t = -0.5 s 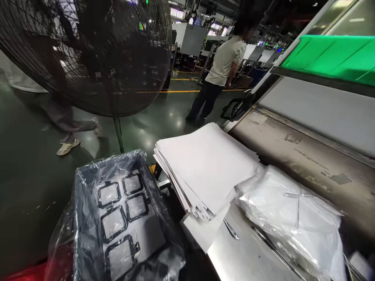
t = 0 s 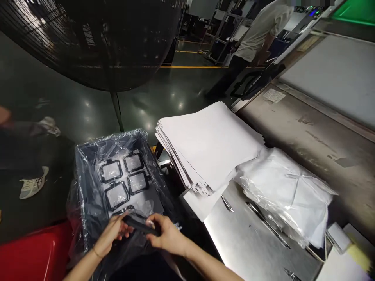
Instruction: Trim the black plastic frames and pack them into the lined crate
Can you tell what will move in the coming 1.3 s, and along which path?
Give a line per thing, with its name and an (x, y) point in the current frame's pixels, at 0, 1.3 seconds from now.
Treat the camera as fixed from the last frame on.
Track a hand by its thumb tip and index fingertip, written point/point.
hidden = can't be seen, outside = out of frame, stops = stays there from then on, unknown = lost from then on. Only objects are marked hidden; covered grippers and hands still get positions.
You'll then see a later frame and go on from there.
black plastic frame in clear bag: (139, 223) (143, 210)
left hand: (128, 211)/(129, 221) (150, 226)/(152, 231)
right hand: (147, 238)/(146, 226) (145, 216)/(146, 212)

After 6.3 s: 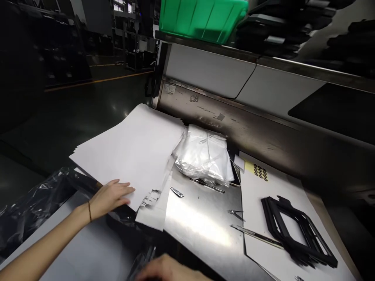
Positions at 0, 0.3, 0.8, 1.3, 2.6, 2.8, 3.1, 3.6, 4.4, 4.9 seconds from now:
white paper sheets with brown backs: (134, 152) (134, 152) (138, 143) (142, 141) (141, 141) (141, 140) (142, 139) (143, 135) (142, 135) (140, 132)
left hand: (131, 199)/(135, 190) (133, 194)/(136, 188) (136, 187)/(140, 177) (134, 172)/(138, 168) (140, 174)/(142, 168) (141, 175)/(142, 168) (142, 174)/(143, 166) (142, 168)/(145, 159) (142, 170)/(145, 160) (133, 161)/(130, 163)
right hand: (146, 275)/(138, 272) (167, 208)/(158, 208) (145, 194)/(145, 190) (148, 194)/(147, 185) (148, 190)/(147, 184) unknown

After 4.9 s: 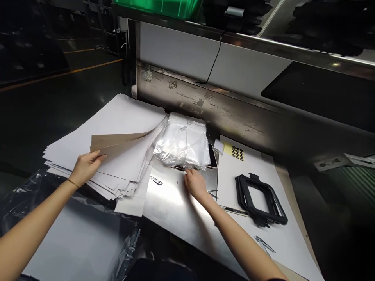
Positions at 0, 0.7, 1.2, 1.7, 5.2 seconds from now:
white paper sheets with brown backs: (111, 125) (110, 134) (109, 131) (108, 132) hidden
black pen: (189, 170) (144, 175) (175, 174) (144, 166) (192, 171)
black pen cap: hidden (126, 170) (118, 163) (122, 160) (167, 182)
silver nail clipper: (156, 180) (156, 180) (156, 180) hidden (309, 273)
black plastic frame: (261, 197) (261, 197) (261, 197) (261, 197) (235, 250)
left hand: (105, 155)/(103, 158) (125, 172)/(129, 164) (120, 165)/(122, 161) (125, 163)/(127, 162) outside
right hand: (181, 173)/(182, 169) (135, 169)/(131, 173) (152, 162)/(148, 167) (131, 167)/(131, 169) outside/(317, 270)

